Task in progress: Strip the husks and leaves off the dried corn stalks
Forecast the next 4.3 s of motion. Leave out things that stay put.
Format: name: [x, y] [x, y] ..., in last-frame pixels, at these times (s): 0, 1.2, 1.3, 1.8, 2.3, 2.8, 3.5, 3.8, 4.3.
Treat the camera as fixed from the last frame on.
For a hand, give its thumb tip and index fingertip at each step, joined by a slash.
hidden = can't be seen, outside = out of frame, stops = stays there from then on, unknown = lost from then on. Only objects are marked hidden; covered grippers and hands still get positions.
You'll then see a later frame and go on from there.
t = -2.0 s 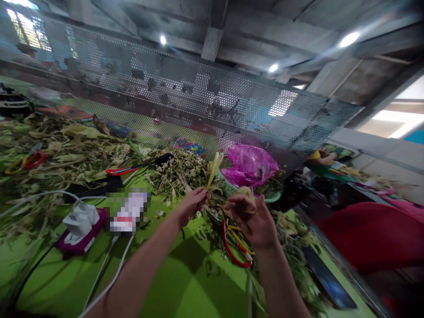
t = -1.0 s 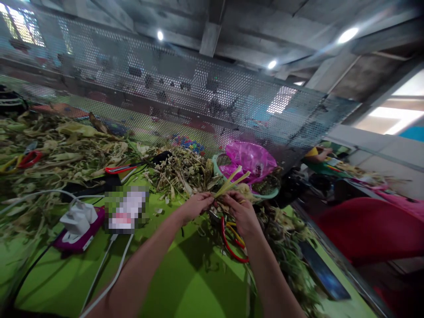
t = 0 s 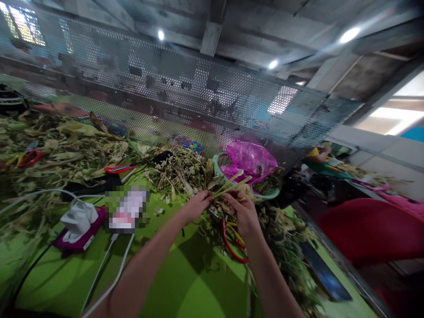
left hand: [216, 198]/[212, 203] [219, 199]/[212, 200] [221, 200]/[216, 201] [220, 199]/[222, 203] [221, 203]/[221, 206] [222, 208]/[221, 212] [224, 203]/[219, 208] stops

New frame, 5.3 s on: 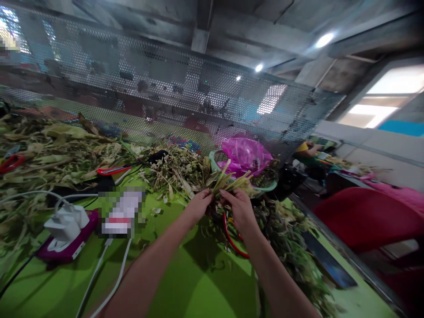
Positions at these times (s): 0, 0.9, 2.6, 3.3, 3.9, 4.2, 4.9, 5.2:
bundle of pale corn husk strips: [223, 183] [218, 182] [218, 193] [216, 190] [211, 188] stops
left hand: [219, 195]/[218, 198] [208, 198]/[211, 202] [209, 202]/[209, 211] [209, 202]/[212, 207] [209, 198]/[210, 202] [209, 197]/[210, 199] [210, 199]/[211, 196] [210, 197]/[212, 195]
right hand: [220, 190]/[222, 191] [215, 191]/[216, 190] [221, 189]/[219, 189] [219, 190]/[215, 189] [221, 189]/[217, 185] [221, 190]/[220, 192] [220, 194]/[219, 192] [215, 196]/[215, 196]

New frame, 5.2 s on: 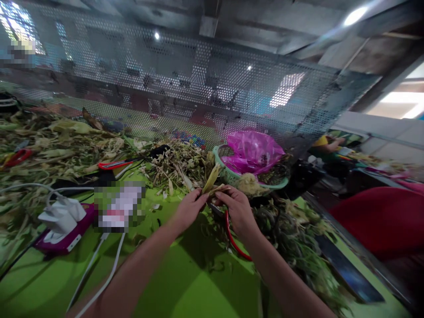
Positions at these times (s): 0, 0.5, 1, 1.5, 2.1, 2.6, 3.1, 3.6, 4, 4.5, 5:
bundle of pale corn husk strips: [211, 182] [208, 182] [205, 182] [206, 182] [214, 186] [219, 189] [221, 189] [220, 189] [223, 190] [220, 183] [224, 180]
right hand: [216, 192]/[216, 193] [217, 192]/[216, 190] [214, 191]/[215, 191] [215, 191]/[216, 192] [222, 186]/[223, 186] [220, 188]/[222, 188] [226, 186]/[227, 188] [225, 185]/[225, 181] [230, 183]/[230, 184] [229, 182]/[227, 179] [217, 189]/[216, 190]

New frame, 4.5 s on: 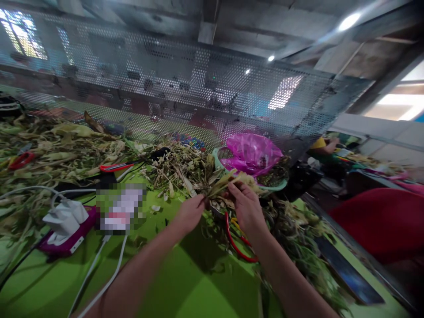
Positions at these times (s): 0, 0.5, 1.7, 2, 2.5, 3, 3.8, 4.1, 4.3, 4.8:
bundle of pale corn husk strips: [220, 185] [224, 182] [187, 165] [180, 158] [174, 153] [174, 153] [182, 157] [182, 159] [184, 159] [188, 162]
small leaf and husk scraps: hidden hidden hidden [207, 242] [192, 229] [206, 251] [220, 267] [191, 266] [190, 311] outside
left hand: [206, 198]/[208, 208] [213, 200]/[217, 207] [199, 184]/[200, 185] [189, 176]/[190, 180] [180, 174]/[182, 179] [179, 174]/[181, 178] [184, 179]/[186, 183] [184, 179]/[186, 183] [187, 180]/[188, 184] [189, 183]/[189, 187]
right hand: [228, 184]/[226, 181] [216, 191]/[216, 192] [193, 211]/[195, 206] [200, 203]/[199, 207] [197, 225]/[193, 226] [212, 231]/[202, 232] [226, 266]/[210, 260] [196, 267]/[186, 256] outside outside

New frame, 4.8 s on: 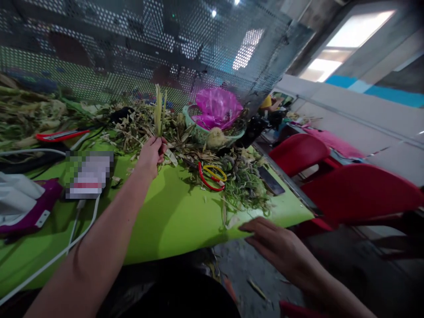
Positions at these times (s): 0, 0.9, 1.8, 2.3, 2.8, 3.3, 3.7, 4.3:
bundle of pale corn husk strips: [159, 116] [161, 116] [161, 118] [162, 119] [170, 119] [182, 128] [183, 129] [187, 132]
thin husk strand: hidden [230, 214] [229, 202] [260, 188] [186, 138] [182, 145] [185, 147] [183, 149]
left hand: [164, 139]/[165, 142] [166, 139]/[166, 143] [165, 141]/[166, 144] [165, 141]/[166, 145] [170, 140]/[173, 146] [179, 147]/[177, 154] [177, 147]/[175, 155] [179, 149]/[179, 155]
right hand: [250, 239]/[239, 232] [240, 237]/[241, 241] [237, 214]/[236, 220] [263, 183]/[263, 179] [187, 142]/[188, 137] [185, 148]/[184, 145] [189, 147]/[189, 146] [185, 149]/[188, 152]

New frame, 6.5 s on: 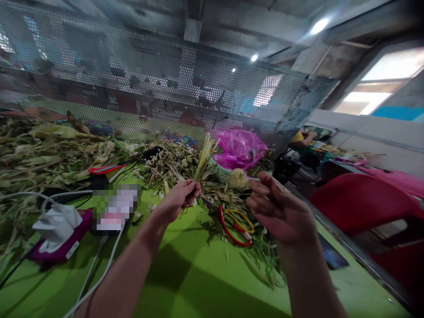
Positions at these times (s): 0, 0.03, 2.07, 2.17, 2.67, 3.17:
bundle of pale corn husk strips: [204, 159] [204, 158] [196, 165] [194, 164] [196, 162] [203, 165]
thin husk strand: [255, 179] [257, 179] [385, 190] [284, 180] [199, 180] [205, 189]
right hand: [269, 183]/[261, 178] [274, 185]/[266, 179] outside/[412, 208] [314, 188]/[303, 180] [210, 185]/[203, 180] [211, 194]/[208, 191]

